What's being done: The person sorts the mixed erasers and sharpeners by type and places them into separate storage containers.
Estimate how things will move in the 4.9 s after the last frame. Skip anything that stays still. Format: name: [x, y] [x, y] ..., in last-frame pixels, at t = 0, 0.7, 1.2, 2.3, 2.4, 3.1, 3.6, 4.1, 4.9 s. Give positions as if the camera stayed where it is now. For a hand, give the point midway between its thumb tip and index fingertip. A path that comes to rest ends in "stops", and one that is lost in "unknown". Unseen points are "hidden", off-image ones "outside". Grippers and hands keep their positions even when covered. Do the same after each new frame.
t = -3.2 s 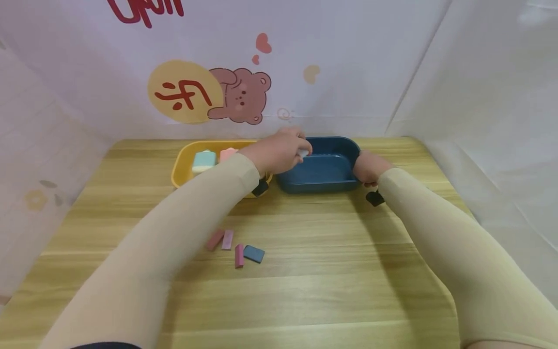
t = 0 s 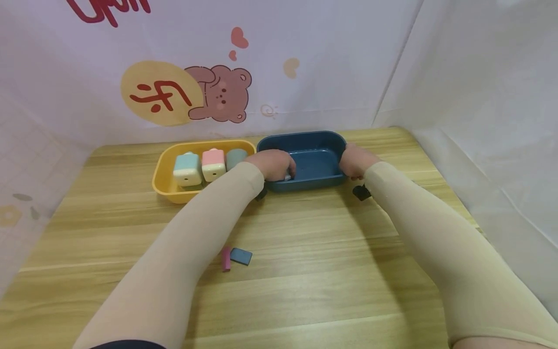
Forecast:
pale lilac eraser: [213, 243] [213, 243] [213, 243] hidden hidden [213, 245] [215, 242] [218, 236] [225, 230]
left hand: [290, 176] [293, 171] [291, 173] [249, 228] [240, 229] [216, 245] [218, 242] [222, 240] [227, 236]

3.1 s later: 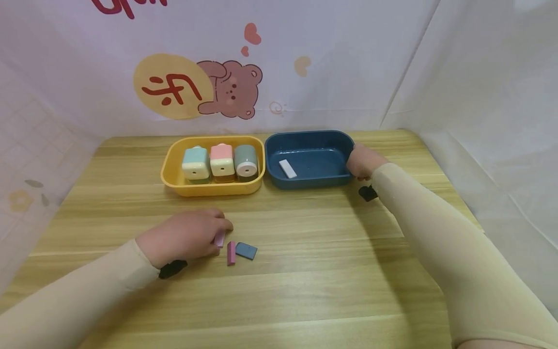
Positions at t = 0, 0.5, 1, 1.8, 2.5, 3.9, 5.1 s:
pale lilac eraser: [220, 238] [221, 236] [224, 231] [232, 224] [237, 221] [280, 166] [299, 149]
left hand: [223, 238] [226, 236] [229, 234] [234, 230] [237, 228] [283, 171] [304, 147]

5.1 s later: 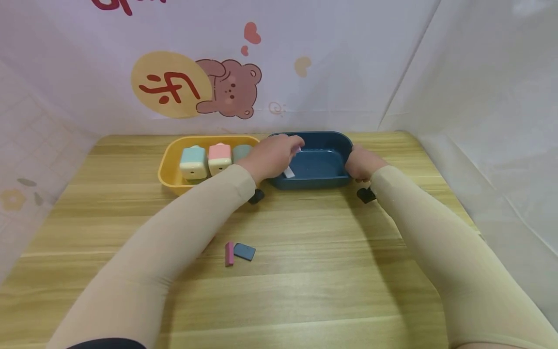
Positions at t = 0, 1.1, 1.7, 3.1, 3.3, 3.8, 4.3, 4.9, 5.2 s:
pale lilac eraser: [298, 149] [294, 160] [294, 169] [287, 191] stops
left hand: [303, 148] [299, 159] [298, 167] [296, 168] [296, 168] [295, 166] [295, 164] [281, 182] [282, 184]

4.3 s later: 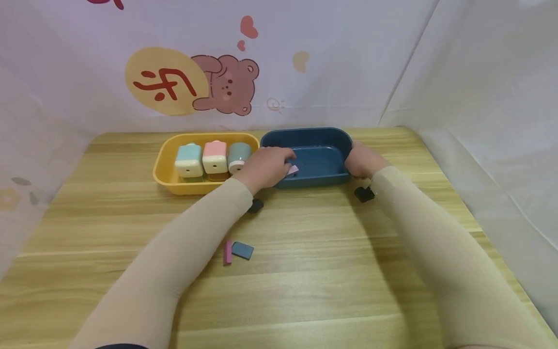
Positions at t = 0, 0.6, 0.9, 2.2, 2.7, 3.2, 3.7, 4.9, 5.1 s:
blue-grey eraser: [242, 250] [242, 250] [242, 250] [262, 184] [271, 180] [281, 177] stops
magenta eraser: [228, 253] [228, 253] [228, 253] [228, 253] [228, 253] [228, 253] [228, 253] [235, 250] [237, 247]
left hand: [294, 162] [279, 179] [281, 181] [268, 189] [283, 174] [290, 171] [259, 216] [237, 254] [240, 250]
right hand: [356, 156] [348, 161] [348, 166] [349, 173] [349, 172] [349, 177] stops

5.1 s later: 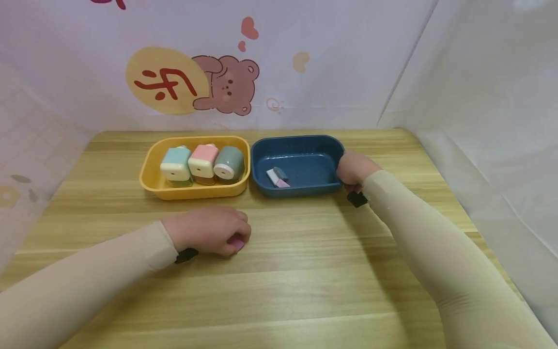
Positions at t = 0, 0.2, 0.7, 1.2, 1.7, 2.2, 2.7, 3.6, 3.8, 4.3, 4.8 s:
magenta eraser: [237, 243] [244, 232] [261, 177] [275, 158] [289, 159] [292, 168] [289, 167] [297, 170] [294, 174] stops
left hand: [240, 247] [246, 234] [261, 182] [275, 162] [287, 164] [291, 168] [288, 167] [296, 173] [297, 172] [292, 164] [220, 229]

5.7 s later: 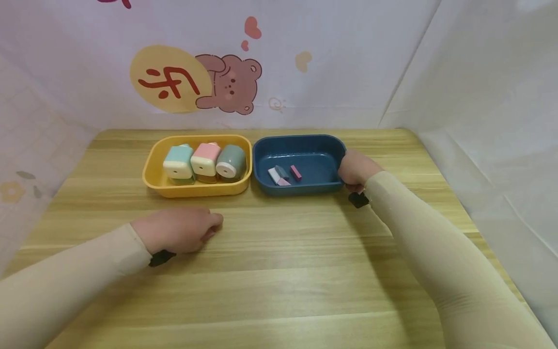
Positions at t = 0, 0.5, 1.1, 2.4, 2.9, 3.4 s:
salmon pink eraser: [210, 233] [230, 205] [286, 157] [307, 174] stops
left hand: [209, 235] [231, 212] [287, 164] [312, 166] [305, 155] unknown

